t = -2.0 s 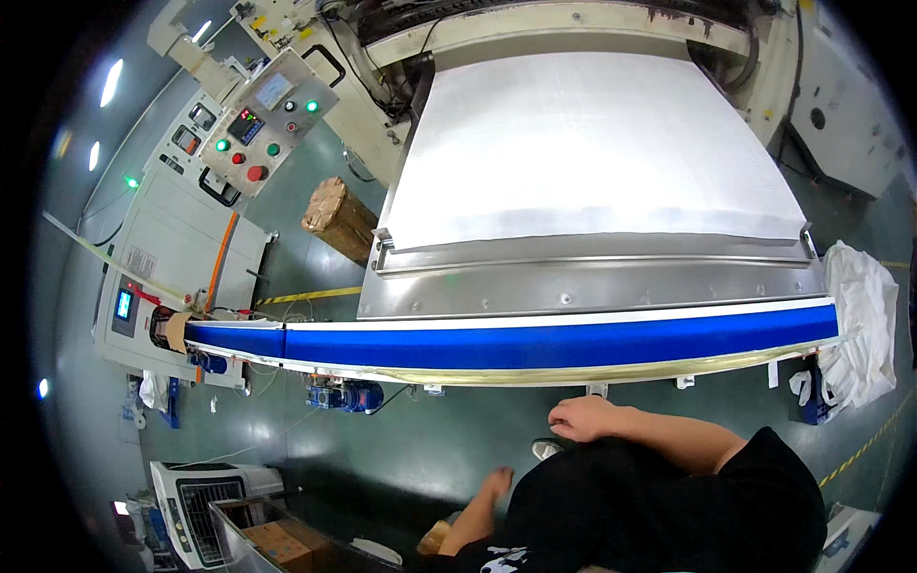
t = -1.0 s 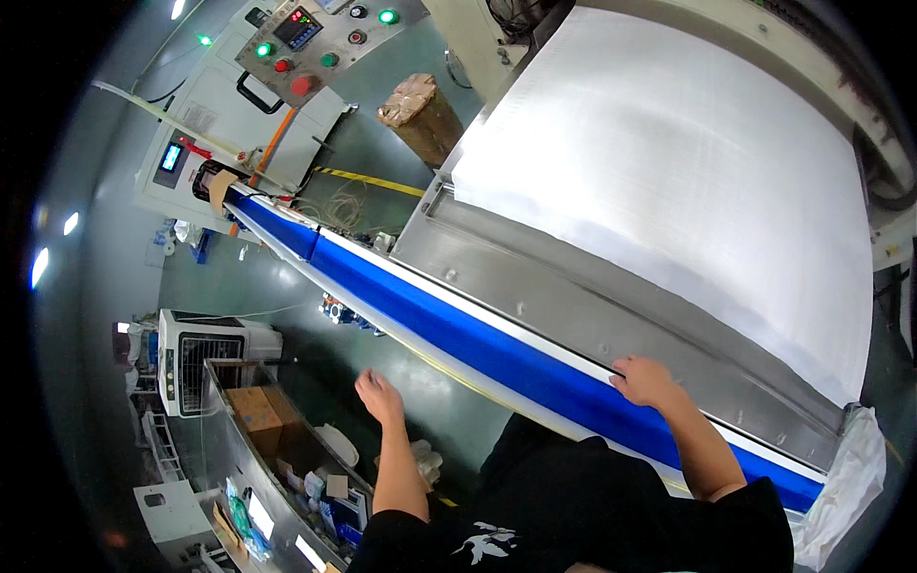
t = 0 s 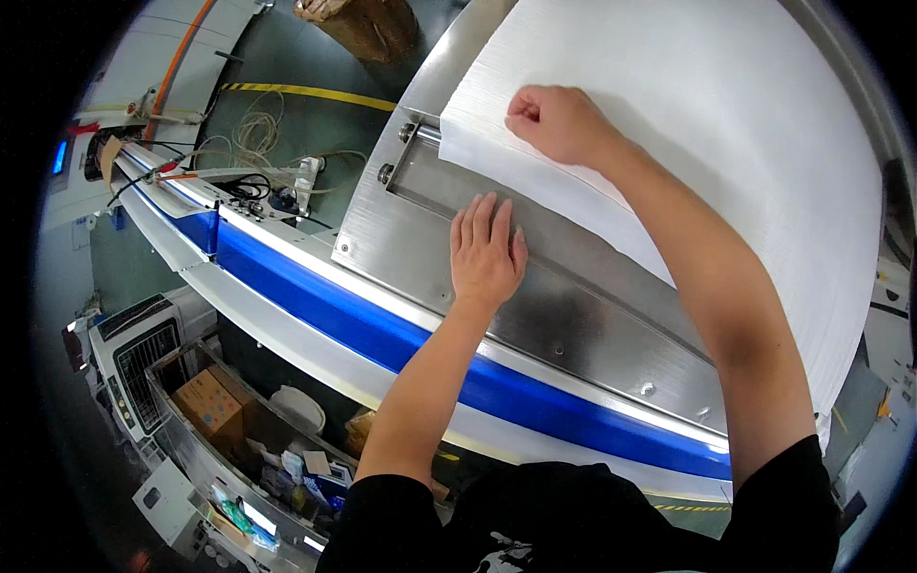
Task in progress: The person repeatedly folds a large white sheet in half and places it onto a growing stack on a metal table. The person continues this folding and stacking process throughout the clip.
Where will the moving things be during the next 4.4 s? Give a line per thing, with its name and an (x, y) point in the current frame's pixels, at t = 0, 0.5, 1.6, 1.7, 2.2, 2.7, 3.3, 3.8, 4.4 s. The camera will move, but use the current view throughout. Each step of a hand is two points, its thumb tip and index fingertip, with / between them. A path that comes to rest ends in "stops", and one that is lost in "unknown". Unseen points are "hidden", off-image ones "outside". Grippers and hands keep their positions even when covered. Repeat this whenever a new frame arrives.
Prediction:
bundle of folded white sheets: (623, 212) (623, 212) (585, 192) (584, 193) (579, 185) (676, 275) (756, 326) (760, 327) (717, 373)
left hand: (516, 232)/(507, 203) (515, 231)/(507, 201) (469, 162)/(474, 138) (467, 165)/(472, 141) (472, 156)/(475, 128) (445, 170)/(470, 133) (419, 116)/(411, 116) (357, 120)/(361, 104) (328, 189)/(347, 178)
right hand: (517, 121)/(524, 118) (510, 114)/(515, 112) (514, 106)/(521, 104) (514, 105)/(522, 104) (510, 110)/(515, 107) (678, 255)/(676, 265) (813, 375)/(805, 384) (813, 407)/(814, 399) (824, 460)/(828, 447)

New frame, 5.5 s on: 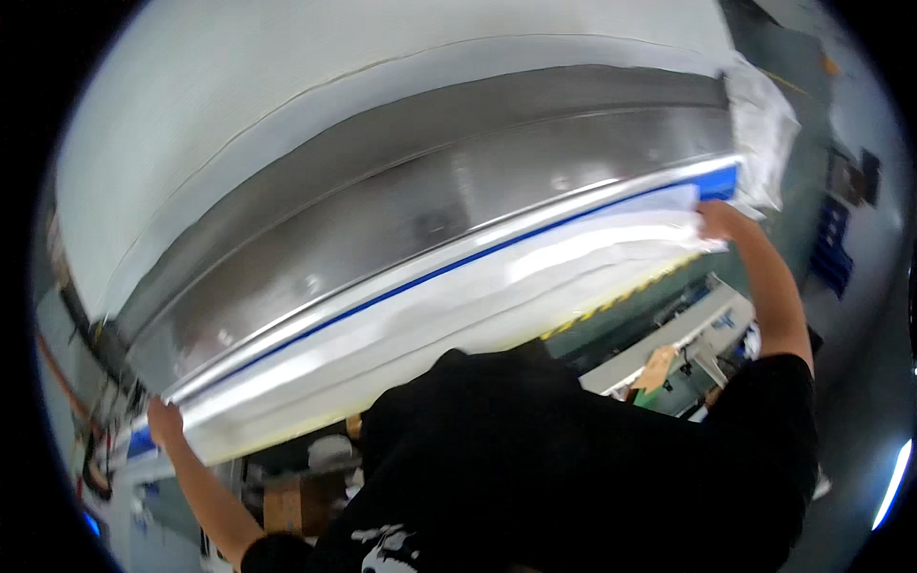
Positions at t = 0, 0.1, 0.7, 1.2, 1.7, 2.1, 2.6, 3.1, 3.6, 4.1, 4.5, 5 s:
bundle of folded white sheets: (430, 315) (450, 298) (356, 325) (356, 325) (356, 325) (356, 325) (356, 325) (356, 325) hidden hidden hidden hidden
bundle of folded white sheets: hidden hidden hidden (266, 119) (266, 119) (266, 119) (234, 139) (270, 158) (311, 140) (436, 115) (400, 119) (343, 131)
left hand: (165, 428)/(152, 419) (171, 393)/(160, 387) (169, 364)/(155, 358) (163, 310)/(146, 306) (161, 308)/(146, 303) (149, 310)/(130, 305) (110, 301)/(93, 298) (120, 314)/(104, 304) (110, 318)/(105, 300) (105, 312)/(103, 312) (97, 328)/(97, 323) (87, 400)/(87, 387)
right hand: (698, 224)/(693, 208) (692, 231)/(683, 213) (618, 220)/(627, 207) (181, 249)/(190, 234) (91, 281)/(95, 266) (91, 274)/(93, 260) (88, 269)/(91, 254) (96, 288)/(102, 276) (479, 28)/(511, 48) (712, 62)/(717, 76) (734, 91)/(728, 78) (798, 127)/(792, 108)

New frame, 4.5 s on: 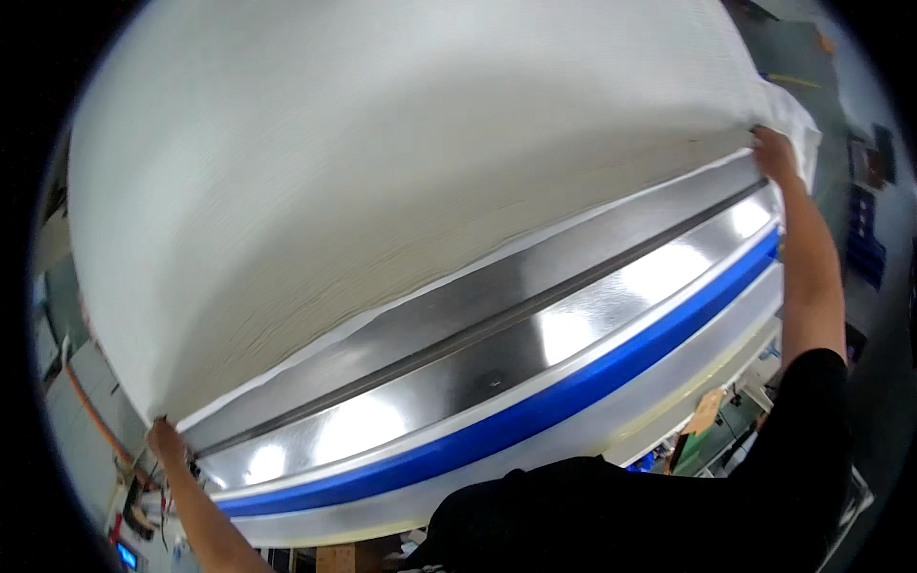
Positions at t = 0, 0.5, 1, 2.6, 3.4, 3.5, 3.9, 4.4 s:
bundle of folded white sheets: (451, 244) (410, 318) (493, 452) (208, 545) stops
left hand: (165, 416)/(164, 410) (164, 486)/(162, 473) (264, 517)/(265, 515) (210, 420)/(193, 416) (213, 425)/(196, 419) (213, 425)/(196, 418) (174, 424)/(153, 422) (162, 413)/(143, 407)
right hand: (768, 149)/(760, 134) (830, 172)/(823, 151) (797, 276)/(792, 269) (556, 351)/(562, 340) (141, 392)/(142, 379) (141, 391)/(142, 378) (140, 382)/(141, 372) (137, 379)/(138, 369)

